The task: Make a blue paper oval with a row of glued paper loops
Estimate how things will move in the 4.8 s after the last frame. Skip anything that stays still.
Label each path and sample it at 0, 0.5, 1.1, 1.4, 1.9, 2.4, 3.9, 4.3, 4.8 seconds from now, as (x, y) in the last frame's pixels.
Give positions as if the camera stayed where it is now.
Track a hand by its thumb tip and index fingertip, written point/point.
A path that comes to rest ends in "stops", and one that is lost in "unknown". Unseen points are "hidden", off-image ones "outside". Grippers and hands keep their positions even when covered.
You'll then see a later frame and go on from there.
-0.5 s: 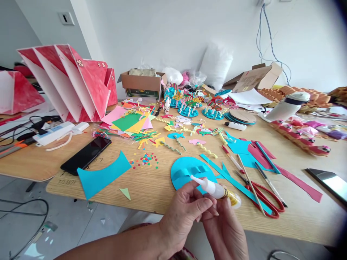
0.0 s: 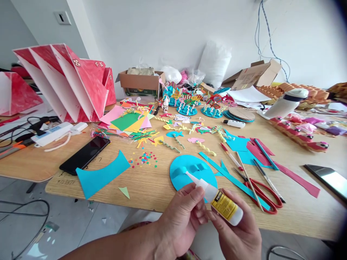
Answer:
white glue bottle with yellow label: (218, 200) (226, 193) (215, 187) (199, 184) (192, 182) (190, 182) (196, 184) (215, 187) (303, 188)
left hand: (201, 187)/(197, 197) (207, 211)/(209, 217) (179, 209)/(181, 215) (178, 203)/(184, 195) (180, 203)/(185, 194) (180, 203)/(184, 194) (179, 202)/(184, 195) (178, 203)/(184, 194) (176, 203)/(184, 194)
right hand: (209, 210)/(223, 193) (219, 198)/(224, 186) (212, 194)/(217, 181) (197, 189)/(201, 179) (193, 184)/(197, 178) (192, 183)/(195, 179) (194, 188)/(198, 180) (217, 188)/(223, 181) (302, 193)/(308, 192)

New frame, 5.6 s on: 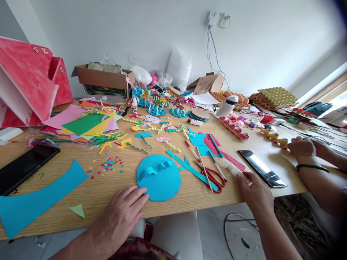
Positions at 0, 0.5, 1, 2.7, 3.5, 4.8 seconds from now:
thin wooden stick: (205, 170) (205, 170) (205, 170) (177, 213) (168, 212) (167, 215)
left hand: (136, 204)/(150, 196) (136, 205)/(150, 196) (139, 207)/(151, 200) (147, 209)/(152, 214) (142, 200)/(149, 195) (140, 200)/(148, 197)
right hand: (238, 174)/(241, 174) (238, 173)/(240, 170) (204, 163)/(208, 167) (178, 225)/(173, 216) (168, 217)/(159, 209) (165, 215)/(156, 209)

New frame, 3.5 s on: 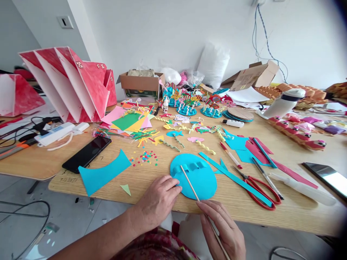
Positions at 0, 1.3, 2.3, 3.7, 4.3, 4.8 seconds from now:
thin wooden stick: (205, 212) (204, 215) (202, 217) (204, 219) stops
right hand: (206, 217)/(197, 206) (203, 215)/(194, 206) (200, 214)/(191, 205) (203, 214)/(192, 207) stops

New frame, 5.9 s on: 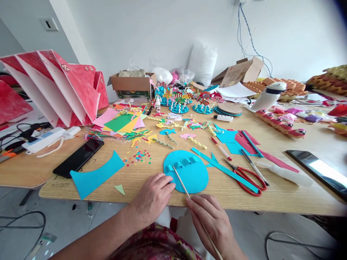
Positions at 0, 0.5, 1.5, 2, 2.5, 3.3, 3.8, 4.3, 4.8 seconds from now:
thin wooden stick: (198, 213) (197, 212) (213, 209) (209, 206) (206, 214) (201, 211) (203, 214) (229, 212) (233, 203)
left hand: (170, 190)/(176, 189) (170, 190)/(176, 189) (170, 191)/(176, 188) (170, 191)/(177, 187) (170, 191)/(175, 189) (170, 191)/(176, 189) (170, 192)/(176, 189) (175, 195)/(181, 192) (195, 203)/(198, 200)
right hand: (195, 208)/(184, 200) (194, 206)/(183, 199) (208, 203)/(198, 194) (205, 202)/(194, 193) (205, 213)/(193, 204) (197, 207)/(187, 200) (200, 209)/(189, 202) (224, 209)/(216, 199) (228, 199)/(220, 189)

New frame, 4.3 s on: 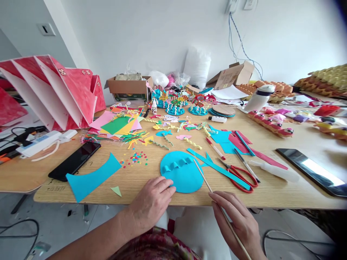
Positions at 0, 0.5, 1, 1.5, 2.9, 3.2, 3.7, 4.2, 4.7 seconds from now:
thin wooden stick: (221, 208) (225, 199) (223, 196) (214, 198) (203, 200) (203, 200) (195, 202) (194, 202) (230, 205)
left hand: (170, 194)/(176, 192) (190, 202)/(193, 199) (193, 191)/(198, 188) (184, 193)/(189, 189) (187, 194)/(190, 189) (187, 194)/(191, 189) (179, 199)/(183, 193) (178, 197)/(182, 192) (175, 198)/(181, 198)
right hand: (217, 206)/(209, 197) (221, 196)/(213, 186) (220, 195)/(211, 185) (210, 196)/(202, 187) (199, 198)/(191, 188) (201, 199)/(192, 188) (192, 200)/(183, 190) (191, 199)/(182, 190) (227, 207)/(218, 198)

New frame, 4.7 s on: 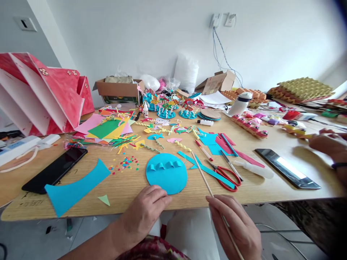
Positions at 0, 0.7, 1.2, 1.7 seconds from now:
thin wooden stick: (217, 205) (245, 164) (242, 169) (236, 168)
left hand: (166, 202)/(172, 201) (151, 193)/(161, 192) (149, 191)/(157, 193) (153, 193)/(158, 189)
right hand: (214, 207)/(206, 199) (253, 187)/(248, 177) (251, 181)/(244, 176) (245, 175)/(238, 173)

